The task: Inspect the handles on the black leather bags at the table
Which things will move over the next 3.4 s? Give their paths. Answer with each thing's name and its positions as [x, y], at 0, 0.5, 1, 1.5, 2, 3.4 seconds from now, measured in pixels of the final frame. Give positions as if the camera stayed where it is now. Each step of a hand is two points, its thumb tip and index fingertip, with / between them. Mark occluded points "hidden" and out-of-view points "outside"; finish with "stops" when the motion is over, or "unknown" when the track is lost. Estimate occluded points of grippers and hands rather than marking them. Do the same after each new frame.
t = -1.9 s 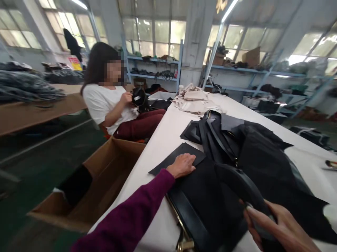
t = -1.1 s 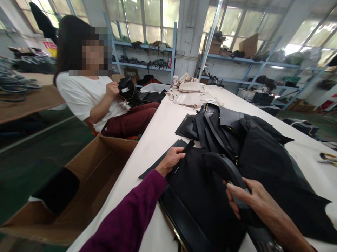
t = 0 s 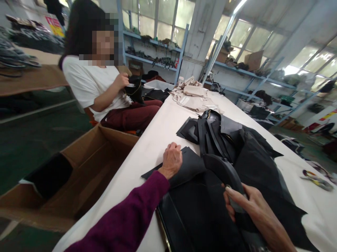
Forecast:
black curved handheld power tool: [235, 189] [215, 185] [209, 180] [247, 207] [222, 213] outside
black leather bag panel with zipper: [192, 203] [185, 205] [181, 206] [197, 215] [193, 216] [194, 194]
left hand: [182, 155]/[182, 154] [184, 159]/[190, 156] [185, 162]/[193, 155] [185, 164]/[193, 157] [186, 166]/[193, 161] [173, 150]/[172, 144]
right hand: [225, 185]/[228, 201] [207, 183]/[209, 196] [201, 173]/[203, 187] [234, 199]/[244, 221] [212, 201]/[218, 218] outside

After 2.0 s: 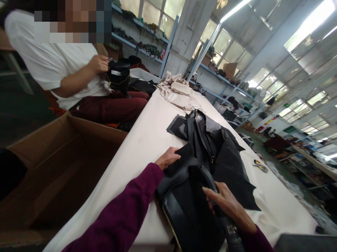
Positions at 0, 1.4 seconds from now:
black curved handheld power tool: [212, 193] outside
black leather bag panel with zipper: [187, 200] [186, 182]
left hand: [180, 159]/[186, 155] [170, 146]/[167, 140]
right hand: [204, 185]/[208, 197] [268, 242]/outside

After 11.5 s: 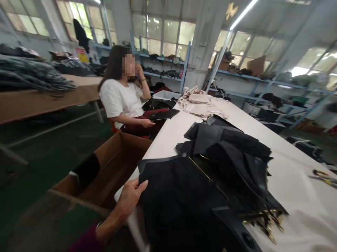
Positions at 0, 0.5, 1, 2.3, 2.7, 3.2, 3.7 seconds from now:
black curved handheld power tool: hidden hidden [171, 168] [178, 166] [173, 163] [182, 152] [209, 209]
black leather bag panel with zipper: [182, 203] [162, 202] [160, 198] [163, 197] [162, 198] [169, 199] [169, 214]
left hand: [151, 180]/[148, 191] [147, 162]/[146, 158] [151, 163]/[155, 162] [150, 164]/[154, 164] [149, 164]/[152, 165] [155, 163]/[156, 163] [169, 164]/[169, 164]

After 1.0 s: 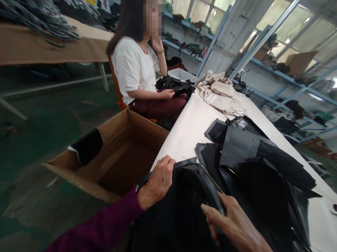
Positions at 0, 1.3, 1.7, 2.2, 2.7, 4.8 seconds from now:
black curved handheld power tool: [210, 196] [214, 189] [209, 185] [239, 185] outside hidden
black leather bag panel with zipper: [176, 213] [181, 215] [180, 216] [187, 218] [185, 235] [188, 234]
left hand: [171, 168]/[176, 167] [169, 169]/[174, 170] [169, 168]/[173, 171] [175, 169]/[177, 169] [196, 177]/[195, 175] [183, 167]/[189, 161]
right hand: [202, 202]/[210, 216] [211, 195]/[215, 193] [203, 186]/[209, 189] [227, 178]/[237, 201] outside unknown

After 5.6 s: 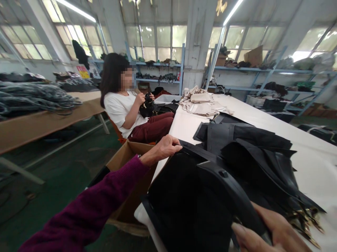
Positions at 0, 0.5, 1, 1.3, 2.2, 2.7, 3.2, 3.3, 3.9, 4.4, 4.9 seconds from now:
black curved handheld power tool: hidden [229, 179] [216, 180] [239, 181] [225, 178] [223, 185] [230, 183] [242, 182] [226, 195] [242, 188] [231, 186]
black leather bag panel with zipper: [190, 200] [185, 206] [184, 207] [188, 204] [188, 208] [186, 209] [187, 218] [188, 218] [186, 218] [190, 221] [187, 223]
left hand: [182, 148]/[178, 152] [187, 154]/[180, 158] [183, 154]/[175, 158] [175, 155]/[172, 161] [189, 173]/[193, 164] [189, 174]/[194, 166] [194, 183]/[199, 177] [192, 180]/[197, 173] [190, 178]/[194, 171] [188, 179]/[192, 173] [189, 183]/[193, 177]

